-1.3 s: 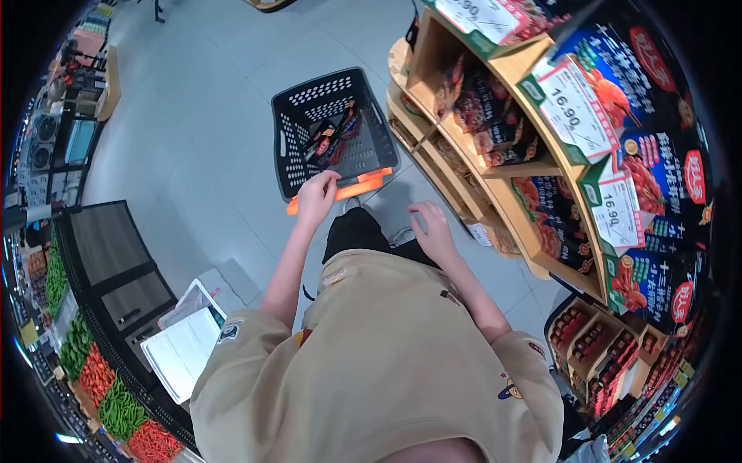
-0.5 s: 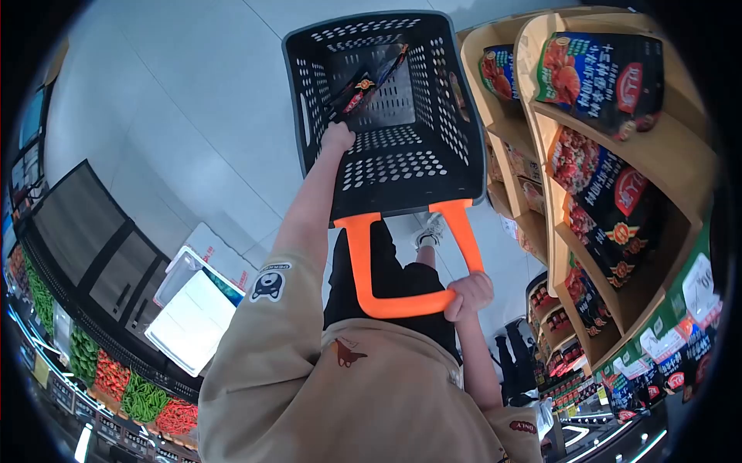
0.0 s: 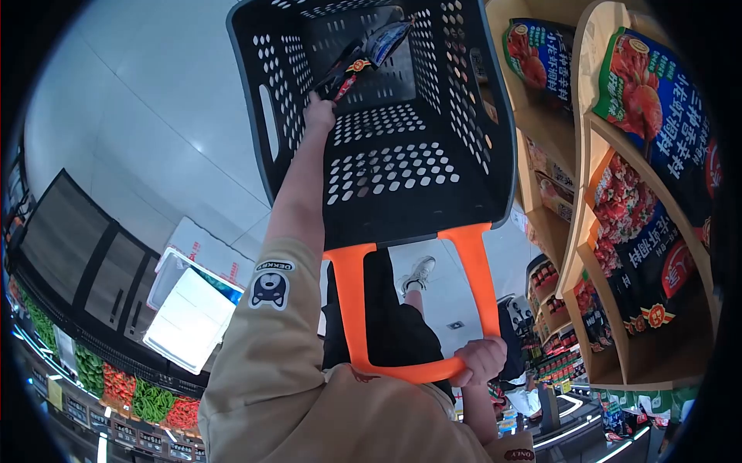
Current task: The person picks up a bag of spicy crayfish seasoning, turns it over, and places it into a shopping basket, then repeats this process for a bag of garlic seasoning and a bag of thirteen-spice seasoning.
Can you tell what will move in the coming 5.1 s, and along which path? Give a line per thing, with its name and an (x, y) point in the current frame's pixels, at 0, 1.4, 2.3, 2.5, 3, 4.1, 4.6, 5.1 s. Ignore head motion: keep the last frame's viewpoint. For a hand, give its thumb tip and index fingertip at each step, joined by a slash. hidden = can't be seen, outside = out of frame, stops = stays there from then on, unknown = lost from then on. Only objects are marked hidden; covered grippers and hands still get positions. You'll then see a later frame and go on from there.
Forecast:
black shopping basket with orange handle: (377, 139) outside stops
spicy crayfish seasoning bag: (345, 74) outside (571, 443) (582, 432) (581, 442) outside (548, 462) (568, 412)
right hand: (464, 365)/(463, 354) (529, 441)/(565, 419) (536, 439)/(561, 419) (539, 435)/(563, 419) (529, 458)/(555, 453) (542, 445)/(549, 433) (518, 455)/(525, 440) (548, 427)/(557, 409)

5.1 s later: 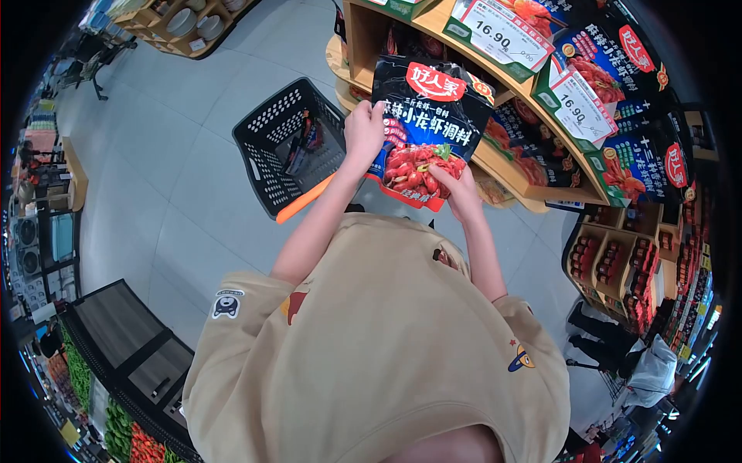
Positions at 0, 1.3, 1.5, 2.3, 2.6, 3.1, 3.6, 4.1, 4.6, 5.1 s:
black shopping basket with orange handle: (292, 148) (292, 148) (292, 148) (292, 148) (292, 148) (292, 148) (292, 148) (292, 148) (259, 121) (276, 134)
spicy crayfish seasoning bag: (427, 131) (506, 86) (601, 52) (615, 62) (612, 73) (608, 81) stops
left hand: (379, 103)/(372, 118) (459, 59)/(457, 74) (552, 16)/(533, 11) (592, 32)/(580, 35) (582, 37)/(577, 36) (576, 57)/(583, 43) (369, 170)/(372, 161) (284, 174)/(283, 174) (284, 166)/(284, 167) (291, 168)/(289, 168)
right hand: (441, 161)/(436, 151) (536, 141)/(528, 140) (624, 110)/(619, 106) (630, 112)/(650, 115) (620, 108)/(652, 115) (626, 106)/(638, 110) (540, 119)/(541, 105) (355, 164)/(352, 156) (321, 175)/(323, 177) (321, 176)/(325, 179)

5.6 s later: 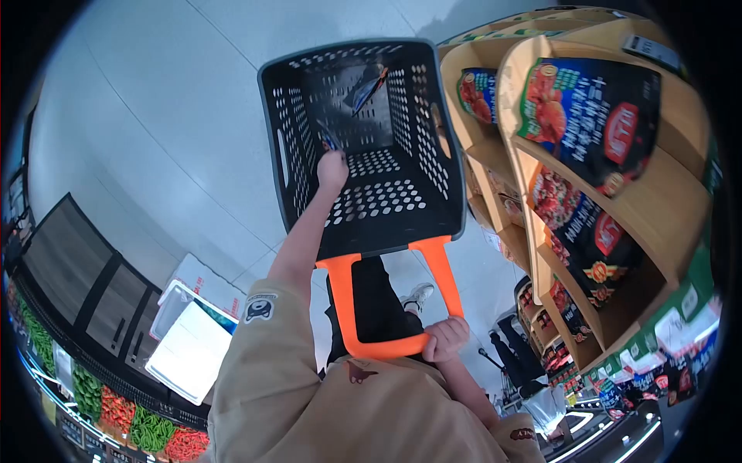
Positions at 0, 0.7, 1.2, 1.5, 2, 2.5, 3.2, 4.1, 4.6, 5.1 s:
black shopping basket with orange handle: (365, 156) (429, 279) stops
thirteen-spice crayfish seasoning bag: (329, 139) (505, 370) (566, 344) (567, 364) (563, 363) (535, 374) (544, 401) (534, 405) (526, 361) (584, 408)
left hand: (341, 160)/(343, 158) (513, 401)/(525, 397) (563, 449)/(582, 446) (554, 402)/(560, 387) (540, 398)/(536, 390) (542, 393)/(537, 389) (533, 415)/(525, 426) (526, 410)/(517, 419) (519, 373)/(517, 372) (563, 424)/(561, 414)
right hand: (431, 335)/(430, 331) (499, 371)/(542, 359) (547, 378)/(547, 371) (551, 388)/(555, 379) (549, 386)/(551, 378) (554, 425)/(543, 419) (541, 415)/(544, 403) (530, 421)/(530, 411) (535, 409)/(541, 382) (567, 428)/(573, 416)

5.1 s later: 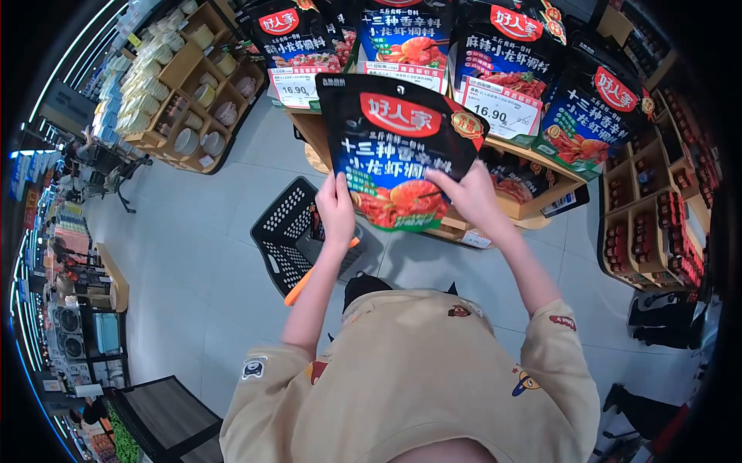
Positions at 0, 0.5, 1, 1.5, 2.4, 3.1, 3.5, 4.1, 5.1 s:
black shopping basket with orange handle: (294, 237) (294, 237) (294, 237) (294, 237) (294, 237) (258, 216) (280, 224) (282, 218) (294, 230)
thirteen-spice crayfish seasoning bag: (397, 150) (396, 9) (397, 25) (394, 40) (391, 32) stops
spicy crayfish seasoning bag: (321, 223) (321, 223) (321, 223) (321, 223) (321, 223) (321, 223) (321, 225) (320, 231) (348, 176)
left hand: (341, 176)/(348, 181) (334, 17)/(332, 25) (352, 39)/(355, 45) (350, 53)/(349, 48) (299, 268)/(301, 269) (304, 250)/(307, 253) (308, 235)/(306, 238) (311, 232)/(312, 233) (246, 172)/(264, 158)
right hand: (431, 173)/(441, 168) (441, 2)/(452, 1) (446, 26)/(450, 31) (440, 37)/(451, 46) (362, 219)/(364, 217) (319, 255)/(321, 256) (316, 253)/(321, 256) (321, 256)/(325, 259) (375, 219)/(373, 182)

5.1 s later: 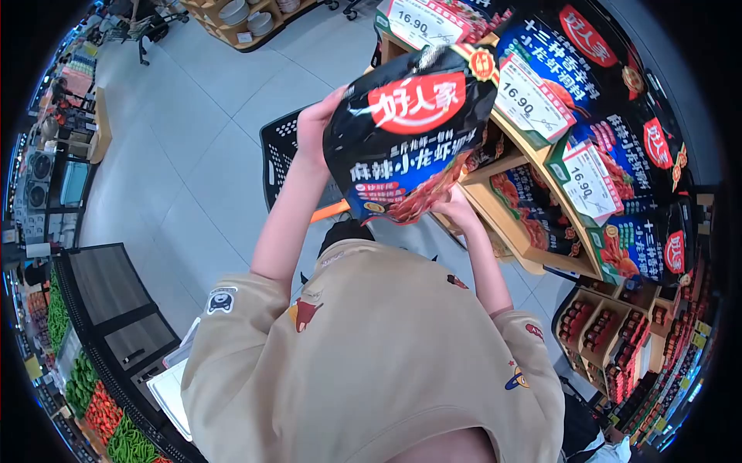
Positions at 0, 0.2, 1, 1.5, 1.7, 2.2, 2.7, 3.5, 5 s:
spicy crayfish seasoning bag: (408, 137) (418, 135) (445, 132) (438, 127) (440, 134) (463, 144) (589, 171) (661, 141) (626, 157)
left hand: (326, 89)/(360, 85) (365, 83)/(415, 89) (400, 147)/(413, 139) (406, 172)/(407, 150) (410, 175)/(411, 155) (441, 187)/(441, 160) (559, 206)/(563, 191) (651, 130)/(638, 126) (604, 129)/(586, 131)
right hand: (426, 206)/(438, 163) (434, 220)/(429, 180) (443, 208)/(452, 185) (435, 201)/(453, 181) (440, 207)/(445, 197) (472, 241)/(482, 223) (598, 246)/(612, 236) (678, 211)/(681, 216) (648, 210)/(637, 217)

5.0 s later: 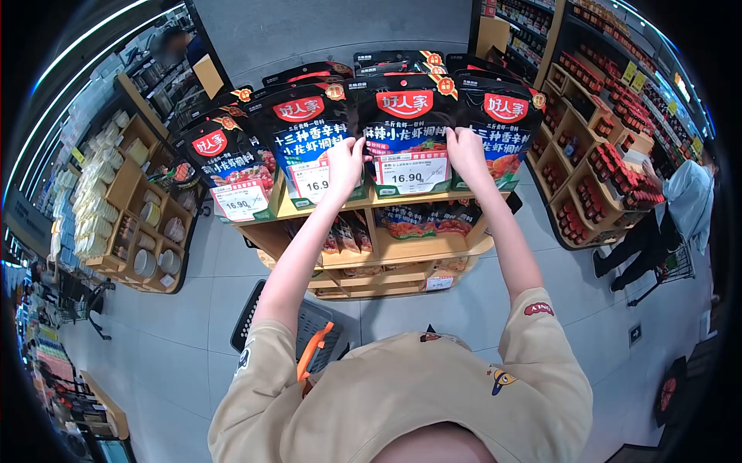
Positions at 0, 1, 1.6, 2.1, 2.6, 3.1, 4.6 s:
black shopping basket with orange handle: (311, 330) (273, 328) (254, 317) (232, 297) (215, 286) (219, 281) (160, 286)
left hand: (365, 139)/(360, 155) (312, 352)/(299, 362) (275, 347)/(264, 357) (237, 330)/(229, 337) (220, 328)/(215, 333) (208, 327)/(203, 331) (188, 189)/(190, 180)
right hand: (447, 127)/(453, 139) (398, 251)/(402, 261) (387, 291)/(395, 296) (364, 314)/(373, 320) (366, 328)/(365, 341) (369, 322)/(365, 333) (258, 161)/(270, 153)

